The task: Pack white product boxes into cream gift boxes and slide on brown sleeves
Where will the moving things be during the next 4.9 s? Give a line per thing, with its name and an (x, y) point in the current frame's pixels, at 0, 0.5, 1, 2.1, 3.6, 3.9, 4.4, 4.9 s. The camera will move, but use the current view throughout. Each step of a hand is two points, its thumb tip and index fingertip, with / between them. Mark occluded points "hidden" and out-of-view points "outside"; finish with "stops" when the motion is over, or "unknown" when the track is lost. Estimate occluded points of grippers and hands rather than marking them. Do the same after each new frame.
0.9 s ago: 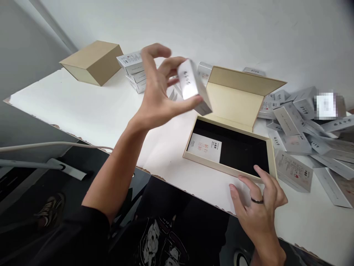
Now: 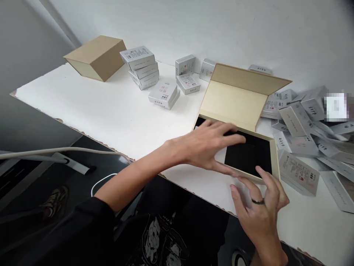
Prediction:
white product box: (163, 92) (169, 91) (230, 138) (244, 160) (244, 160) (244, 160) hidden hidden
white product box: (166, 101) (166, 101) (166, 101) (166, 101) (187, 82) (243, 147) (254, 155) (255, 160)
left hand: (236, 171)/(241, 143) (171, 87)/(152, 73) (246, 127)/(244, 112) (217, 166)/(222, 151) (184, 90)/(168, 74) (239, 118)/(220, 130) (246, 140)/(239, 145) (230, 171)/(250, 146)
right hand: (232, 184)/(239, 179) (232, 183)/(238, 179) (233, 184)/(238, 179) (233, 185)/(260, 183) (232, 186)/(262, 183) (232, 186)/(262, 184) (235, 185)/(262, 182) (238, 186)/(263, 181)

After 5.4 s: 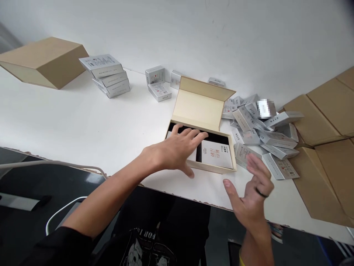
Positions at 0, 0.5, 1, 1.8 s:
left hand: (193, 177)/(205, 139) (193, 168)/(196, 144) (189, 173)/(195, 141) (158, 186)/(144, 152)
right hand: (221, 178)/(240, 165) (201, 169)/(199, 152) (200, 163)/(198, 141) (217, 205)/(217, 195)

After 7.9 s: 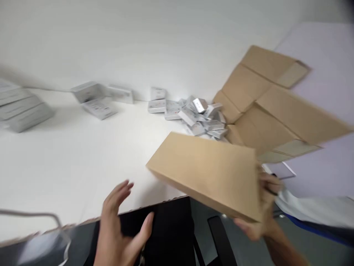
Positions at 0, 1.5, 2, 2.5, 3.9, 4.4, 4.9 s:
cream gift box with brown lid: (207, 176) (148, 163) (142, 168) stops
white product box: hidden (186, 153) (198, 148) (199, 143) (124, 172) (128, 175) (109, 183)
white product box: (100, 109) (100, 109) (100, 109) (100, 109) (100, 109) (95, 114) (128, 145)
left hand: (146, 211)/(131, 190) (124, 192)/(118, 179) (125, 189)/(120, 189) (125, 194)/(121, 186) (143, 194)/(135, 170) (149, 192)/(139, 167) (140, 197)/(119, 183)
right hand: (232, 216)/(258, 179) (195, 179)/(188, 161) (196, 157)/(197, 138) (202, 155)/(204, 139) (116, 144)/(134, 155) (85, 125)/(92, 115) (115, 140)/(132, 133)

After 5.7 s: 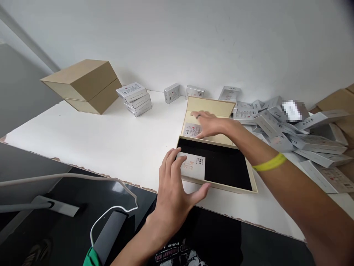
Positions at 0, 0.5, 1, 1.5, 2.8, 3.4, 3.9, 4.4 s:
white product box: (193, 130) (195, 114) (207, 162) (189, 162) stops
white product box: (325, 177) (325, 177) (325, 177) (325, 177) (257, 192) (241, 181) (237, 167) (222, 167)
left hand: (201, 180)/(189, 159) (192, 177)/(182, 162) (194, 188)/(172, 166) (194, 180)/(175, 150) (230, 195)/(227, 164) (219, 188)/(204, 167) (223, 202)/(204, 159) (206, 186)/(208, 158)
right hand: (199, 137)/(193, 114) (192, 126)/(186, 110) (212, 179)/(206, 152) (211, 174)/(208, 142) (272, 154)/(249, 183) (240, 188)/(237, 157) (231, 185)/(223, 160) (212, 180)/(211, 171)

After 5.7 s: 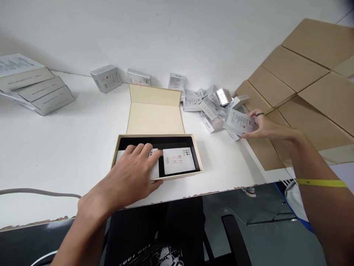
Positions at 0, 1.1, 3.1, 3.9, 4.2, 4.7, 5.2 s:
cream gift box with brown lid: (158, 156) (158, 156) hidden (157, 166) (158, 163) (158, 161) (160, 164)
white product box: (241, 122) (213, 114) (159, 174) hidden hidden hidden hidden
left hand: (159, 174)/(159, 159) (160, 179)/(159, 146) (114, 209)/(103, 207) (121, 197)/(89, 188) (122, 196)/(114, 190) (111, 206)/(104, 205) (138, 186)/(113, 164)
right hand: (241, 132)/(247, 119) (203, 155)/(208, 112) unknown

